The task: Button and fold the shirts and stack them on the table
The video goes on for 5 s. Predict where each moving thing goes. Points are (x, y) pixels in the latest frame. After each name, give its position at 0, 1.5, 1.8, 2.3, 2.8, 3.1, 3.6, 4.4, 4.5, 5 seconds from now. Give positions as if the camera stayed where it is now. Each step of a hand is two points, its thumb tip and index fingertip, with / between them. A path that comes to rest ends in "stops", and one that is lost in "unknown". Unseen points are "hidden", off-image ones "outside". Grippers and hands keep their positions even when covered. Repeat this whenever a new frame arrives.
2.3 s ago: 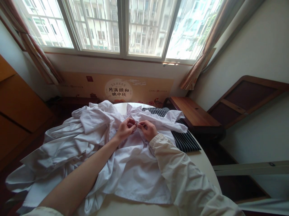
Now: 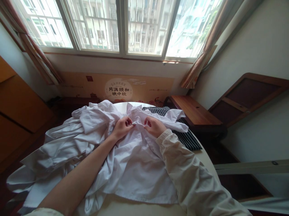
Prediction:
left hand: (136, 125)/(132, 125) (138, 133)/(136, 132) (137, 135)/(136, 133) (137, 136)/(136, 136) (138, 132)/(137, 132) (138, 132)/(138, 131) (139, 128)/(139, 130) stops
right hand: (143, 128)/(144, 125) (146, 138)/(148, 137) (148, 138)/(149, 139) (144, 132)/(145, 131) (138, 130)/(137, 129) (138, 129)/(139, 128) (137, 130)/(140, 130) (140, 129)/(141, 130) stops

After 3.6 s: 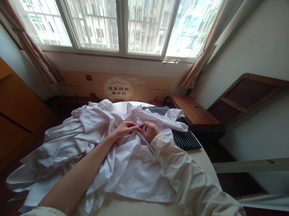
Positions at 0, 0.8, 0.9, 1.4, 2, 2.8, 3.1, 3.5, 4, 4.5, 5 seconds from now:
white button-up shirt: (137, 152) (138, 152) (138, 152) (138, 152) (137, 152) (138, 152) (137, 152) (138, 152) (138, 149) (137, 150) (139, 131)
left hand: (139, 128)/(139, 130) (140, 128)/(140, 129) (140, 129)/(140, 129) (140, 129)/(140, 129) (140, 130)/(139, 129) (141, 129)/(140, 129) (140, 128)/(140, 129) (140, 131)/(140, 128) (133, 120)/(132, 119) (121, 119)/(118, 117) (116, 92)/(113, 91)
right hand: (138, 129)/(140, 129) (141, 129)/(141, 130) (141, 128)/(141, 130) (141, 129)/(141, 130) (141, 129)/(140, 130) (142, 128)/(141, 130) (141, 128)/(142, 131) (140, 128)/(142, 130) (153, 118)/(152, 118) (152, 116)/(153, 115) (166, 93)/(167, 92)

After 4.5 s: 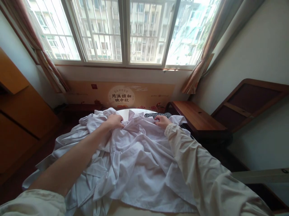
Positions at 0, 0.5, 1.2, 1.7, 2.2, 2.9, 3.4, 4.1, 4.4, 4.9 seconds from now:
white button-up shirt: (141, 157) (142, 138) (141, 139) (142, 140) (140, 140) stops
left hand: (124, 127)/(122, 125) (120, 100)/(118, 100) (141, 138)/(137, 136) (139, 131)/(139, 134) stops
right hand: (154, 123)/(155, 122) (167, 101)/(168, 100) (146, 137)/(147, 135) (148, 129)/(149, 131) (144, 130)/(144, 131) (142, 133)/(143, 134) stops

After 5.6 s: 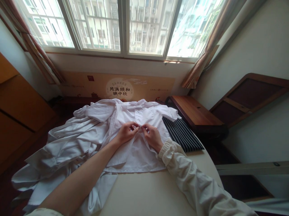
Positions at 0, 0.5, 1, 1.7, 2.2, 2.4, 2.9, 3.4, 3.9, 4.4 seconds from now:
left hand: (140, 128)/(140, 127) (139, 127)/(140, 127) (139, 127)/(139, 127) (131, 135)/(131, 135) (131, 135)/(130, 134) (132, 136)/(129, 138) (136, 150)/(132, 146) (141, 146)/(136, 145) (145, 141)/(142, 139) (141, 143)/(135, 142)
right hand: (143, 128)/(141, 129) (141, 127)/(140, 129) (141, 127)/(141, 129) (134, 141)/(132, 141) (132, 144)/(131, 144) (135, 145)/(135, 147) (150, 154)/(153, 149) (149, 141)/(155, 146) (149, 138)/(156, 143) (149, 148)/(154, 152)

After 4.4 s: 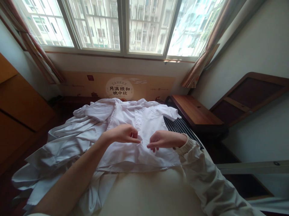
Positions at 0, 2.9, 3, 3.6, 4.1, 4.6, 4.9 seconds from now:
left hand: (141, 142)/(135, 141) (130, 106)/(126, 106) (130, 107)/(125, 107) (130, 103)/(127, 104) (126, 99)/(127, 96) (137, 114)/(135, 107) (141, 117)/(141, 111)
right hand: (148, 147)/(154, 151) (154, 104)/(153, 101) (152, 105)/(152, 102) (153, 105)/(151, 104) (156, 101)/(153, 97) (144, 114)/(145, 108) (167, 105)/(166, 105)

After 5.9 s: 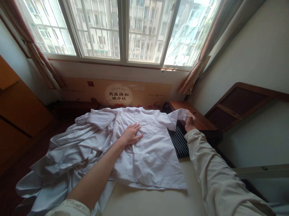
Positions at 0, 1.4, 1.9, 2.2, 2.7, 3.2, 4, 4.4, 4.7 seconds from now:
left hand: (143, 136)/(142, 127) (120, 118)/(121, 119) (121, 113)/(123, 115) unknown

